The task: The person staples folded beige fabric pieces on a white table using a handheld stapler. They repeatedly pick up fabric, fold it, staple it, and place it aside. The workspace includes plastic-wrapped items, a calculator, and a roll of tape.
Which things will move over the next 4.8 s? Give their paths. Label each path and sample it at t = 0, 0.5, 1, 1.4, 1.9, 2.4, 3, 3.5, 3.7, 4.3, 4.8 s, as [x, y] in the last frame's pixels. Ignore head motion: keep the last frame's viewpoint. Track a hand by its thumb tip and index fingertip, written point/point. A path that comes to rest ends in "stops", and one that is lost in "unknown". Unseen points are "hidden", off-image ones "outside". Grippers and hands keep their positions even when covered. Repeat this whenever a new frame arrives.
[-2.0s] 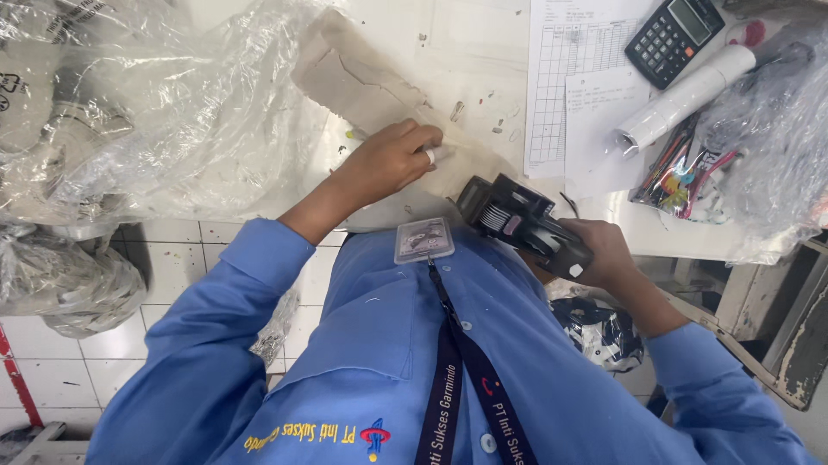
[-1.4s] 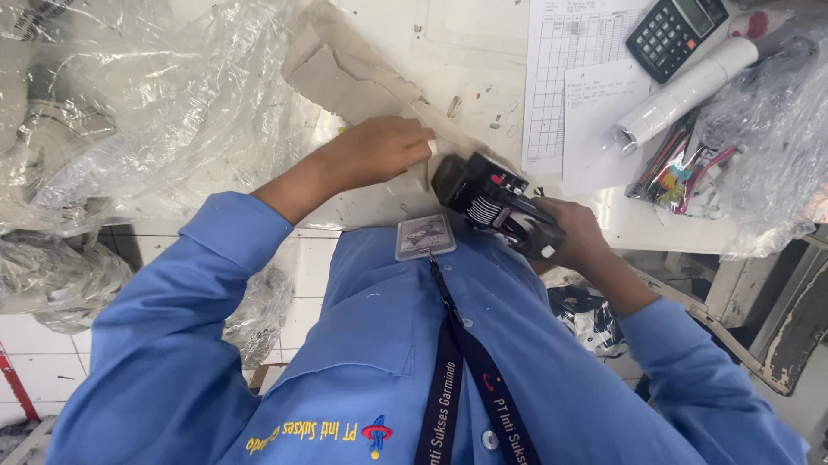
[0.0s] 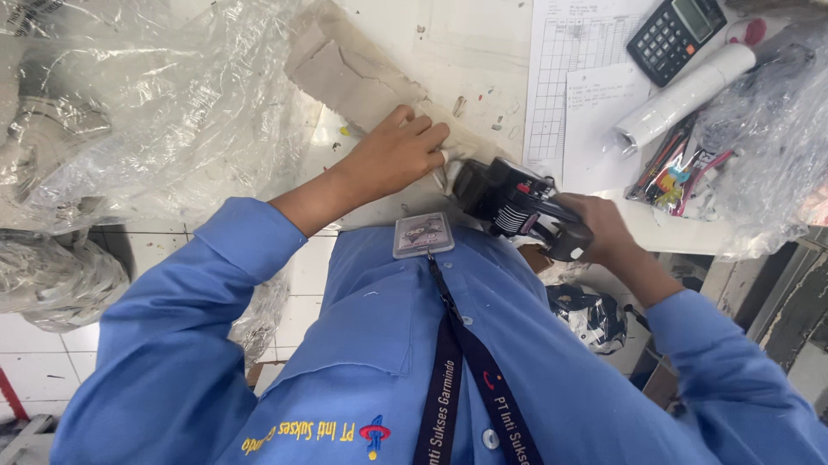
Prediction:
black handheld label gun: [517, 207] [527, 213] [531, 208] [524, 207] [545, 200] [525, 210] [518, 200] [533, 210] [538, 210] [539, 203] [527, 189]
stack of beige fabric pieces: [391, 106] [392, 106] [391, 110] [413, 125] [405, 114] [402, 102] [404, 102] [398, 107] [395, 109] [397, 110] [410, 111]
left hand: [431, 166]/[429, 165] [435, 157]/[435, 156] [433, 158]/[432, 161] [409, 106]/[413, 104] [455, 155]/[441, 155] [446, 162]/[431, 163] [446, 162]/[438, 164] [446, 163]/[442, 163] [444, 158]/[439, 162] [448, 160]/[448, 162] [441, 172]/[449, 171]
right hand: [554, 238]/[555, 214] [545, 227]/[541, 223] [576, 246]/[572, 215] [566, 252]/[560, 226] [555, 244]/[561, 224] [559, 238]/[562, 218] [553, 233]/[549, 210] [550, 231]/[548, 213] [574, 242]/[572, 219] [575, 251]/[576, 217] [569, 249]/[560, 209]

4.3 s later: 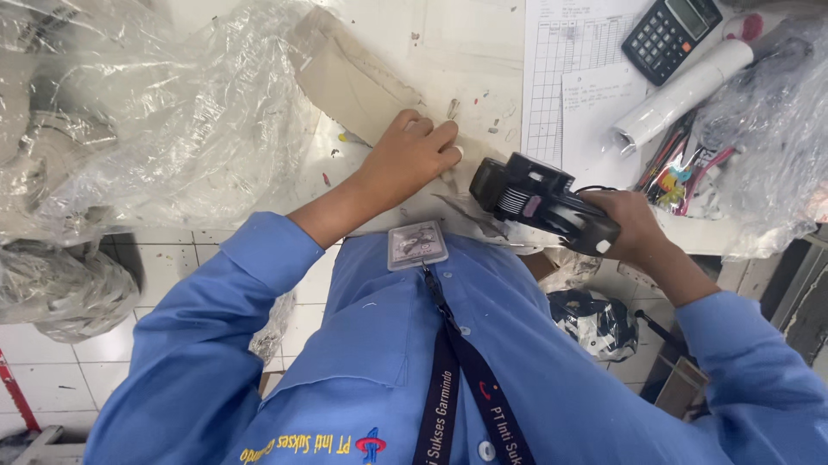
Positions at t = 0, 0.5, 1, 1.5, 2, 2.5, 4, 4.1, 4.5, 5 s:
black handheld label gun: [538, 201] [526, 188] [524, 192] [550, 202] [537, 195] [539, 205] [545, 203] [559, 203] [529, 193] [559, 204]
stack of beige fabric pieces: [391, 111] [404, 112] [404, 113] [403, 113] [421, 124] [415, 117] stops
left hand: [442, 160]/[443, 161] [437, 171]/[444, 170] [439, 166]/[448, 159] [439, 166]/[450, 165] [365, 104]/[367, 106] [447, 161]/[443, 166] [449, 171]/[450, 169] [457, 168]/[457, 167] [456, 164]/[457, 160] [452, 167]/[461, 162]
right hand: [575, 249]/[576, 214] [569, 247]/[559, 207] [549, 230]/[547, 206] [567, 239]/[560, 224] [577, 237]/[564, 212] [588, 244]/[580, 206] [578, 230]/[573, 214] [571, 239]/[567, 220] [561, 231]/[558, 203] [577, 243]/[571, 222]

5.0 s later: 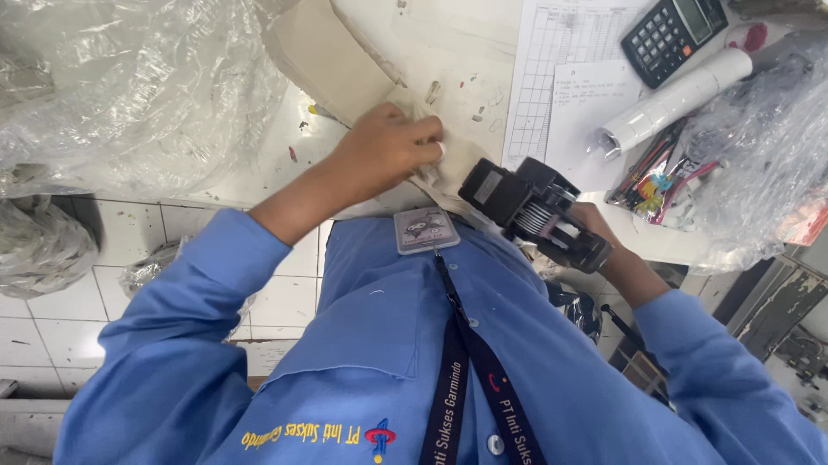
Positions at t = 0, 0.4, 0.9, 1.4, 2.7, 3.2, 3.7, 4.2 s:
black handheld label gun: [533, 209] [529, 212] [506, 203] [534, 212] [513, 202] [532, 210] [532, 212] [521, 207]
stack of beige fabric pieces: [383, 98] [386, 103] [385, 108] [388, 115] [382, 119] [384, 117] [383, 114] [383, 110]
left hand: [422, 161]/[432, 157] [425, 155]/[417, 164] [432, 160]/[424, 163] [438, 170]/[439, 171] [426, 161]/[459, 158] [418, 153]/[440, 166] [427, 156]/[443, 167] [435, 167]/[451, 160]
right hand: [547, 252]/[543, 229] [550, 264]/[557, 237] [523, 248]/[528, 219] [546, 255]/[551, 235] [535, 250]/[526, 224] [533, 255]/[530, 237] [550, 261]/[551, 236] [549, 256]/[549, 225]

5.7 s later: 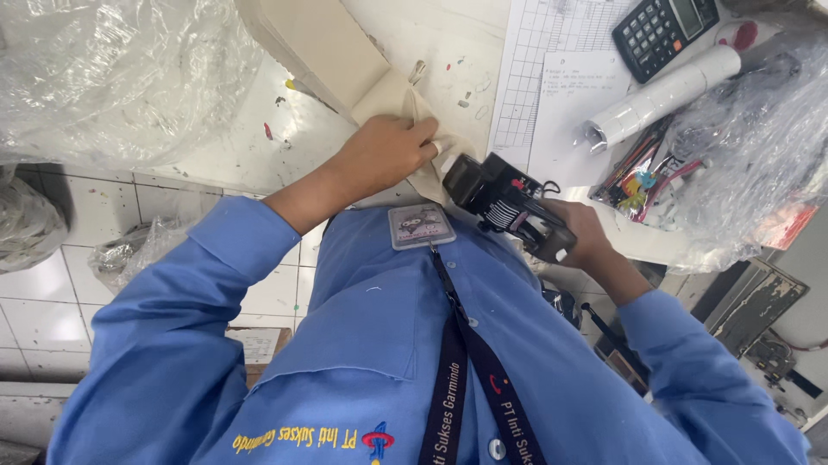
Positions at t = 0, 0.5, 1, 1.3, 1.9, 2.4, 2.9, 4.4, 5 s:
black handheld label gun: [505, 200] [508, 207] [516, 210] [525, 210] [525, 206] [566, 140] [563, 64] [499, 207] [508, 212]
stack of beige fabric pieces: [373, 89] [367, 88] [371, 89] [375, 92] [376, 88] [395, 91] [395, 91] [387, 89] [384, 89]
left hand: [422, 154]/[421, 153] [428, 159]/[429, 154] [434, 155]/[432, 156] [434, 157]/[434, 158] [435, 159]/[430, 160] [268, 33]/outside [477, 214]/[503, 49] [445, 156]/[434, 156] [429, 159]/[427, 166]
right hand: [536, 251]/[534, 212] [512, 248]/[518, 226] [529, 266]/[533, 236] [527, 256]/[533, 235] [517, 244]/[522, 220] [552, 200]/[568, 177] [594, 103]/[617, 71] [521, 258]/[529, 235] [514, 254]/[522, 234]

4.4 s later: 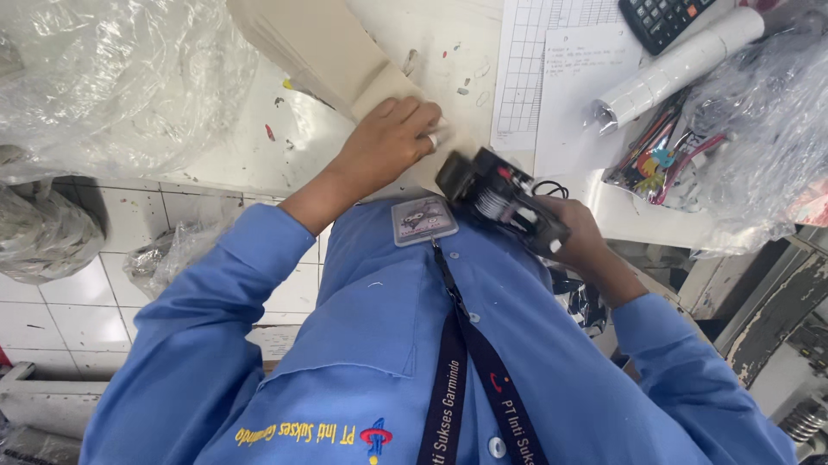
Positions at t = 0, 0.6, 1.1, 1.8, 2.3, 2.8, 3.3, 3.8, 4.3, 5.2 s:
black handheld label gun: [498, 196] [508, 201] [522, 218] [507, 205] [521, 220] [516, 210] [502, 202] [518, 219] [513, 220] [521, 224]
stack of beige fabric pieces: [370, 83] [367, 83] [365, 84] [366, 83] [365, 82] [365, 82] [367, 85] [374, 79] [366, 96] [366, 101]
left hand: [436, 147]/[423, 148] [419, 151]/[417, 159] [430, 155]/[421, 161] [428, 146]/[427, 152] [427, 156]/[425, 162] [425, 155]/[420, 167] [428, 157]/[428, 163] [394, 124]/[402, 111] [427, 160]/[413, 166] [433, 162]/[424, 168]
right hand: [523, 248]/[531, 223] [515, 244]/[524, 223] [539, 259]/[547, 235] [542, 259]/[545, 224] [540, 266]/[539, 230] [552, 263]/[553, 227] [525, 259]/[525, 224] [552, 274]/[549, 242] [531, 263]/[541, 228] [535, 268]/[546, 247]

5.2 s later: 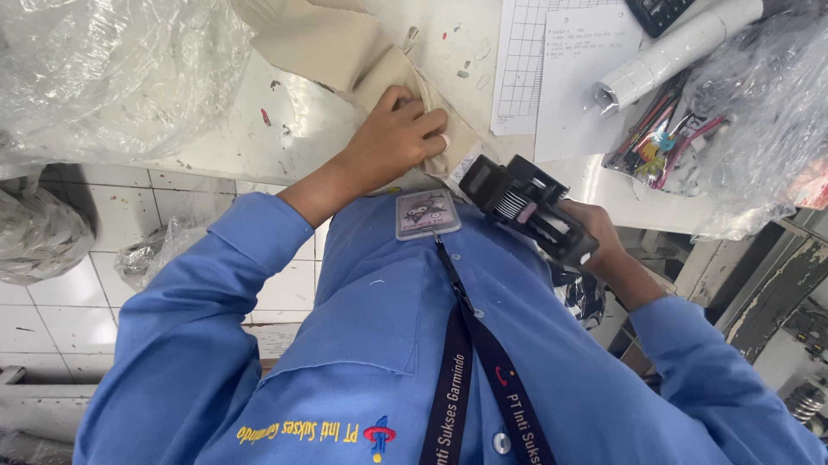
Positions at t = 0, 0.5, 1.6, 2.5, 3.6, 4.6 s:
black handheld label gun: [525, 207] [518, 199] [505, 191] [521, 227] [569, 169] [567, 173]
stack of beige fabric pieces: [369, 75] [371, 75] [373, 71] [372, 54] stops
left hand: [436, 141]/[428, 147] [437, 140]/[425, 148] [442, 136]/[432, 146] [503, 77]/[541, 69] [559, 168]/[569, 56] [562, 178]/[560, 49]
right hand: [540, 251]/[550, 229] [554, 259]/[554, 215] [530, 246]/[535, 217] [553, 239]/[560, 231] [676, 216]/[646, 211] [699, 215]/[641, 251]

